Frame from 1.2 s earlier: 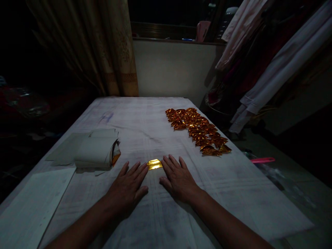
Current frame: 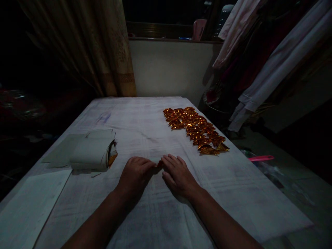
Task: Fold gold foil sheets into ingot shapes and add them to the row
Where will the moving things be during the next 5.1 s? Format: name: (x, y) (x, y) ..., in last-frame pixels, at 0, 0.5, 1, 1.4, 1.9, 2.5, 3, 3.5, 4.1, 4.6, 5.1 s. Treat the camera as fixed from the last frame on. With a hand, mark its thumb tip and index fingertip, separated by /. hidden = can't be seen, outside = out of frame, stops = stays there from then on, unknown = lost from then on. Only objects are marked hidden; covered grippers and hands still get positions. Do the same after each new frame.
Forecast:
left hand: (154, 169)/(155, 167) (146, 172)/(153, 168) (152, 177)/(156, 176) (152, 179)/(157, 175) (150, 182)/(158, 175) (150, 184)/(159, 175) (150, 184)/(159, 177) (151, 183)/(159, 176) (152, 183)/(159, 176) (151, 181)/(157, 177) (150, 176)/(153, 171)
right hand: (166, 173)/(160, 160) (165, 173)/(159, 168) (160, 175)/(159, 177) (159, 176)/(159, 174) (161, 171)/(161, 171) (160, 170)/(162, 171) (161, 169)/(163, 171) (160, 170)/(162, 170) (160, 169)/(164, 168) (175, 161)/(168, 155) (171, 166)/(164, 159)

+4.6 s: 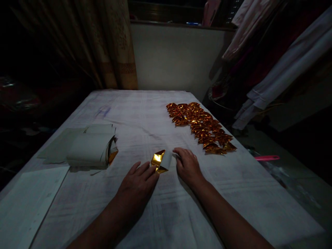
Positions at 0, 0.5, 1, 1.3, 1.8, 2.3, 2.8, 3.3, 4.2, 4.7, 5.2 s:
folded gold foil sheet: (161, 161) (162, 164) (159, 167) (154, 166) (154, 166) (154, 165) (154, 164) (153, 165) (153, 167) stops
left hand: (153, 180)/(159, 177) (152, 175)/(156, 170) (153, 173)/(158, 171) (158, 180)/(160, 181) (160, 183)/(166, 176) (156, 183)/(163, 174) (156, 182)/(164, 174) (155, 183)/(164, 175) (143, 173)/(144, 174) (140, 174)/(147, 169) (144, 172)/(149, 169)
right hand: (179, 159)/(171, 153) (174, 165)/(167, 158) (173, 171)/(165, 169) (165, 173)/(163, 174) (166, 168)/(165, 169) (170, 165)/(168, 167) (166, 167)/(164, 166) (165, 166)/(164, 166) (165, 169)/(162, 169) (164, 173)/(159, 171) (161, 173)/(156, 171)

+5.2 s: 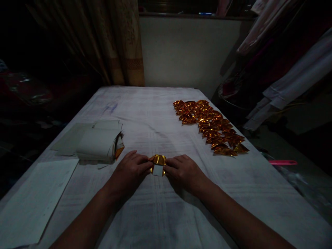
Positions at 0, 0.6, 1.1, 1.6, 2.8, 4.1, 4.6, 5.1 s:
folded gold foil sheet: (158, 165) (159, 165) (158, 165) (159, 164) (159, 159) stops
left hand: (149, 169)/(154, 166) (149, 172)/(154, 167) (151, 174)/(154, 168) (149, 168)/(155, 167) (150, 161)/(147, 166) (156, 172)/(158, 160) (154, 181)/(155, 164) (151, 164)/(152, 163)
right hand: (166, 171)/(162, 169) (162, 177)/(162, 167) (160, 172)/(162, 166) (164, 169)/(160, 166) (167, 157)/(170, 162) (162, 173)/(163, 156) (162, 174)/(163, 156) (164, 169)/(161, 156)

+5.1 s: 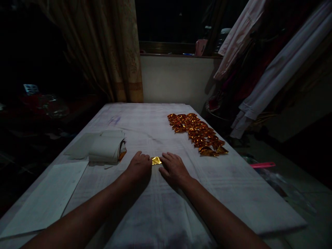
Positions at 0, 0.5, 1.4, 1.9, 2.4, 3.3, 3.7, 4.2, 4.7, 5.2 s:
left hand: (149, 165)/(150, 165) (148, 161)/(151, 160) (155, 178)/(157, 167) (155, 177)/(157, 167) (150, 175)/(152, 165) (152, 180)/(154, 167) (150, 164)/(149, 160) (152, 165)/(149, 163) (152, 162)/(151, 161) (151, 156)/(151, 156)
right hand: (161, 169)/(158, 159) (163, 160)/(161, 161) (161, 172)/(160, 160) (161, 172)/(162, 159) (154, 178)/(153, 162) (161, 172)/(163, 157) (163, 166)/(162, 159) (163, 166)/(162, 160) (165, 155)/(163, 158) (165, 155)/(162, 155)

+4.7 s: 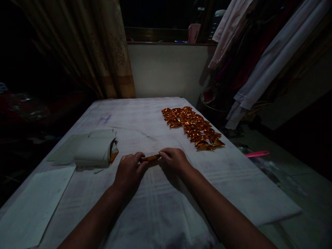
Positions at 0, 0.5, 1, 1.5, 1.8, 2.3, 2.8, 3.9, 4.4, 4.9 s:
left hand: (146, 162)/(145, 161) (145, 156)/(145, 155) stops

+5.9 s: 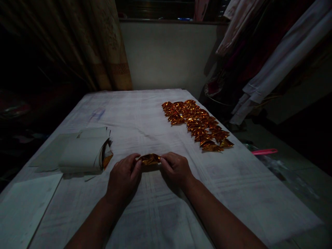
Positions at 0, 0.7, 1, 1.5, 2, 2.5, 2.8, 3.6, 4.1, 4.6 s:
folded gold foil sheet: (150, 160) (151, 162) (151, 162) (152, 162) (153, 160) (173, 133) (179, 128) stops
left hand: (139, 161)/(140, 160) (142, 162)/(143, 165) stops
right hand: (161, 159)/(157, 162) (161, 159)/(158, 160) (161, 159)/(158, 161) (162, 159)/(159, 160) (164, 159)/(163, 160) (183, 131)/(182, 133) (188, 126)/(188, 127) (186, 129)/(185, 129) (174, 137)/(174, 134) (174, 139)/(174, 137)

